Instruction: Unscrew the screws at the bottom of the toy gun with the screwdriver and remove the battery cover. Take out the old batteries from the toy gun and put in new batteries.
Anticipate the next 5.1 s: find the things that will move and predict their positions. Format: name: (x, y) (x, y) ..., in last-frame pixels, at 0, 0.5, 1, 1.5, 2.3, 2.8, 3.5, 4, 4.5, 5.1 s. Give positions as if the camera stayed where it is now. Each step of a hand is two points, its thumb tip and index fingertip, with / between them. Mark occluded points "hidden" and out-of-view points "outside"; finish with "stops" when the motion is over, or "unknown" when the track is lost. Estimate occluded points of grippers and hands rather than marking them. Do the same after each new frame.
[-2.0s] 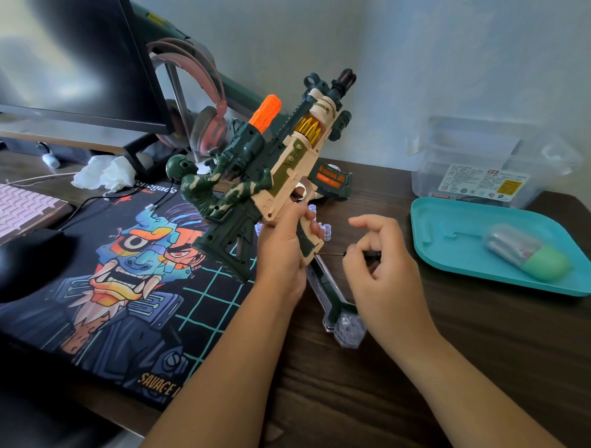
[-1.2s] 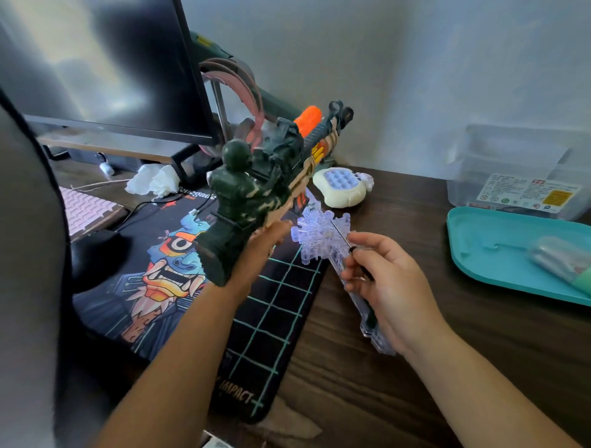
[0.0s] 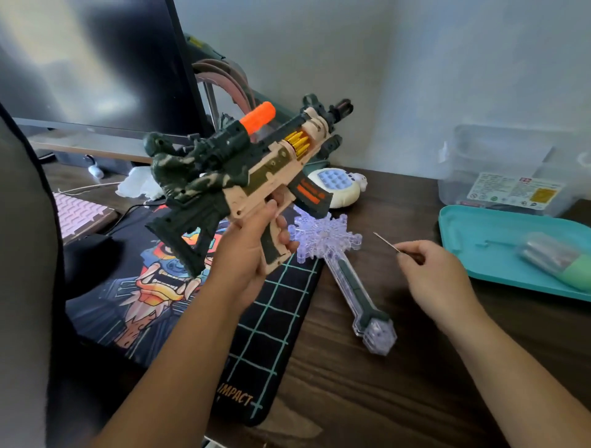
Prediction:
green and tan toy gun: (259, 176) (344, 175) (359, 190) (365, 181) (326, 182) (330, 184) (331, 186) (328, 181) stops
small black screwdriver: (401, 251) (409, 269) (467, 247) (484, 260) stops
tan and green battery cover: (272, 248) (364, 225) (382, 241) (383, 245) (390, 299) stops
orange battery: hidden hidden hidden hidden (347, 233) (348, 232) (348, 229) hidden hidden (362, 235)
left hand: (280, 203)/(289, 199) (370, 196)/(376, 192) (386, 210)/(392, 200) (370, 196)/(393, 206) (339, 190)/(357, 195) (350, 188)/(370, 198) (346, 188)/(366, 200) (348, 188)/(366, 193) (344, 188)/(357, 193) (344, 191)/(358, 193)
right hand: (403, 250)/(396, 243) (411, 266)/(410, 265) (465, 219)/(460, 234) (377, 239)/(374, 243) (384, 267)/(383, 258) (356, 241)/(358, 241) (361, 233)/(365, 235) (362, 230)/(354, 218) (360, 237)/(356, 233) (376, 233)/(364, 231)

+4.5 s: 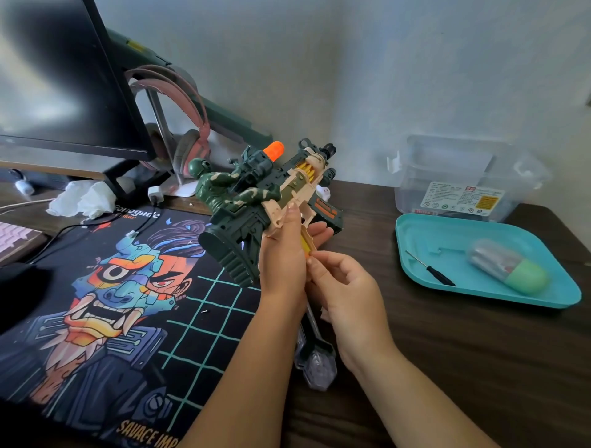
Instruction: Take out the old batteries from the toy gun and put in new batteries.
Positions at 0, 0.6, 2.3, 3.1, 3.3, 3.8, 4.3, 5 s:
green and tan toy gun: (272, 201) (274, 201) (384, 219) (304, 203) (304, 204) (299, 204) (286, 207) (292, 204)
orange battery: hidden (313, 254) hidden hidden hidden hidden (328, 300) (350, 277)
yellow battery: (307, 243) (307, 240) hidden (313, 254) (314, 256) (312, 255) (316, 254) (319, 255)
left hand: (294, 205)/(307, 209) (294, 208)/(309, 209) (358, 224)/(350, 204) (317, 208)/(332, 217) (318, 210)/(333, 219) (312, 210)/(325, 216) (307, 209)/(321, 219) (313, 209)/(325, 216)
right hand: (309, 257)/(306, 253) (327, 251)/(314, 249) (339, 250)/(343, 257) (316, 256)/(312, 244) (311, 252)/(305, 237) (318, 267)/(315, 254) (327, 256)/(315, 248) (321, 265)/(320, 256)

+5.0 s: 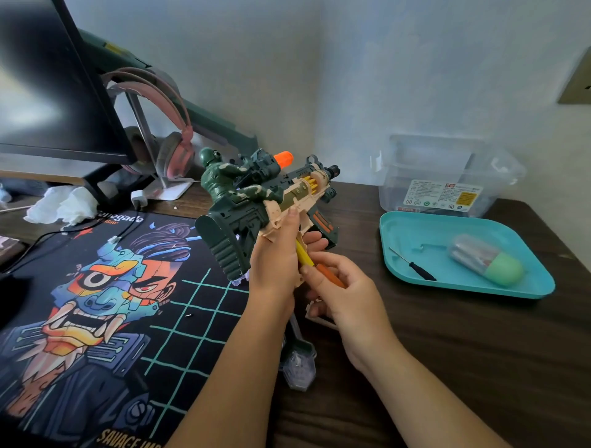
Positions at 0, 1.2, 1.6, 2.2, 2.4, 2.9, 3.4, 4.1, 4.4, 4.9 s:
green and tan toy gun: (275, 205) (296, 216) (301, 220) (306, 225) (308, 228) (311, 239) stops
orange battery: (330, 275) hidden (415, 264) stops
yellow battery: (303, 254) (397, 250) (403, 249) stops
clear capsule container: (473, 253) (473, 253) (473, 253) (473, 253) (473, 253) (470, 255) (521, 252) (517, 280) (492, 265) (491, 268)
green capsule cap: (505, 270) (505, 270) (505, 270) (505, 270) (505, 270) (502, 265) (554, 232) (550, 247) (577, 256) (540, 334)
bunch of assorted batteries: (474, 256) (474, 256) (474, 256) (474, 256) (474, 256) (476, 258) (538, 254) (550, 284) (525, 272) (528, 271)
left hand: (295, 209)/(307, 215) (311, 213)/(325, 226) (324, 230)/(332, 246) (319, 251)/(310, 266) (313, 247)/(305, 262) (461, 248)/(459, 220) (554, 268)/(533, 240) (552, 299)/(545, 289) (526, 270)/(516, 242) (521, 271)/(489, 248)
right hand: (304, 264)/(303, 256) (419, 241)/(405, 229) (440, 262)/(413, 240) (437, 258)/(408, 245) (435, 263)/(403, 248) (477, 257)/(504, 237) (516, 224)/(527, 207) (544, 221)/(546, 213) (540, 241)/(548, 236) (524, 290)/(522, 264)

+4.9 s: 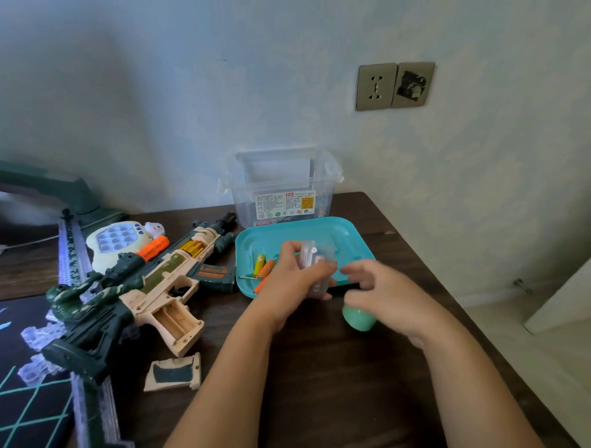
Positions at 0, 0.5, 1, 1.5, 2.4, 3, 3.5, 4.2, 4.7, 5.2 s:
clear capsule container: (317, 268) (344, 234) (345, 234) (360, 219) (271, 231) stops
green capsule cap: (359, 315) (381, 332) stops
red and silver battery: hidden hidden hidden hidden hidden hidden hidden hidden (281, 226) (228, 292)
red and silver battery: hidden hidden hidden hidden hidden hidden hidden hidden (298, 254) (252, 320)
red and silver battery: hidden hidden hidden hidden hidden hidden hidden hidden (305, 255) (258, 321)
bunch of assorted batteries: (317, 272) (345, 238) (329, 224) (328, 234) stops
left hand: (338, 263)/(318, 248) (311, 214)/(318, 211) (316, 215)/(325, 212) (313, 221)/(318, 220) (237, 220)/(255, 226) (270, 238)/(269, 226) (297, 251)/(303, 253) (263, 245)/(275, 238) (212, 250)/(219, 247) (135, 342)/(145, 326)
right hand: (342, 280)/(341, 256) (328, 223)/(342, 223) (331, 226)/(353, 230) (347, 207)/(357, 201) (320, 219)/(318, 218) (334, 242)/(340, 232) (330, 253)/(338, 229) (310, 237)/(330, 235) (278, 223)/(278, 236) (222, 297)/(225, 297)

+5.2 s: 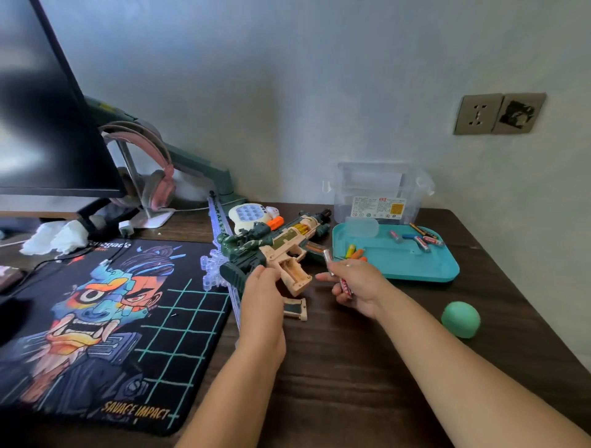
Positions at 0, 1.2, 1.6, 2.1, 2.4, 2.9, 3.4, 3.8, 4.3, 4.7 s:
green and tan toy gun: (277, 246) (252, 210) (244, 214) (246, 216) (251, 213) (258, 212) (237, 222) (236, 215) (237, 203) (227, 209)
red and silver battery: (329, 261) (298, 220) (281, 234) (267, 237) (263, 237) (272, 244) (260, 246) (252, 242) (254, 237) (247, 232)
red and silver battery: (344, 286) (322, 249) (301, 255) (297, 241) (290, 242) (293, 245) (296, 247) (297, 226) (269, 229) (255, 239)
red and silver battery: (349, 288) (326, 247) (307, 251) (301, 243) (303, 245) (307, 250) (310, 254) (308, 244) (292, 242) (279, 240)
left hand: (276, 272)/(278, 267) (249, 208)/(275, 213) (230, 211)/(271, 218) (234, 212)/(269, 219) (235, 212)/(274, 220) (243, 213)/(280, 220) (258, 236)/(262, 230) (235, 215)/(256, 220) (228, 212)/(259, 212) (222, 217)/(260, 216)
right hand: (326, 263)/(325, 266) (298, 226)/(293, 222) (284, 235)/(275, 218) (272, 241)/(269, 238) (259, 244)/(271, 240) (276, 223)/(280, 245) (295, 240)/(289, 233) (296, 218)/(283, 223) (271, 214)/(274, 223) (253, 241)/(254, 233)

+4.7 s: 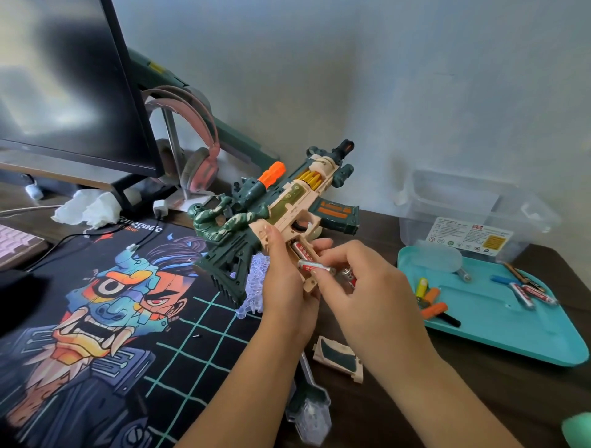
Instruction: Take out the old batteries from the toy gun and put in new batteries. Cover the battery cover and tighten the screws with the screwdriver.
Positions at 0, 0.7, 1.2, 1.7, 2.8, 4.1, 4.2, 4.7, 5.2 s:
green and tan toy gun: (279, 212) (271, 218) (259, 221) (266, 220) (265, 218) (267, 214) (265, 213) (284, 212) (282, 209)
tan and green battery cover: (339, 358) (339, 358) (339, 358) (339, 358) (339, 358) (314, 271) (313, 272) (305, 265) (305, 265)
red and silver battery: (303, 251) (297, 251) (292, 251) (297, 253) hidden (291, 247) (290, 246) hidden hidden
red and silver battery: (316, 268) (298, 260) (287, 256) (293, 257) hidden (285, 252) (284, 251) hidden hidden
red and silver battery: (349, 277) (340, 256) (333, 240) (322, 236) hidden hidden hidden hidden hidden
left hand: (274, 226)/(325, 234) (267, 225)/(302, 223) (257, 225)/(289, 220) (264, 224)/(299, 223) (277, 224)/(303, 225) (262, 222)/(322, 237) (263, 222)/(321, 239) (271, 220)/(331, 244) (271, 220)/(327, 241)
right hand: (313, 271)/(316, 260) (279, 238)/(294, 235) (328, 239)/(334, 216) (316, 234)/(322, 216) (284, 243)/(276, 247) (305, 283)/(306, 261) (302, 283)/(304, 261) (307, 287)/(297, 244) (306, 290)/(295, 244)

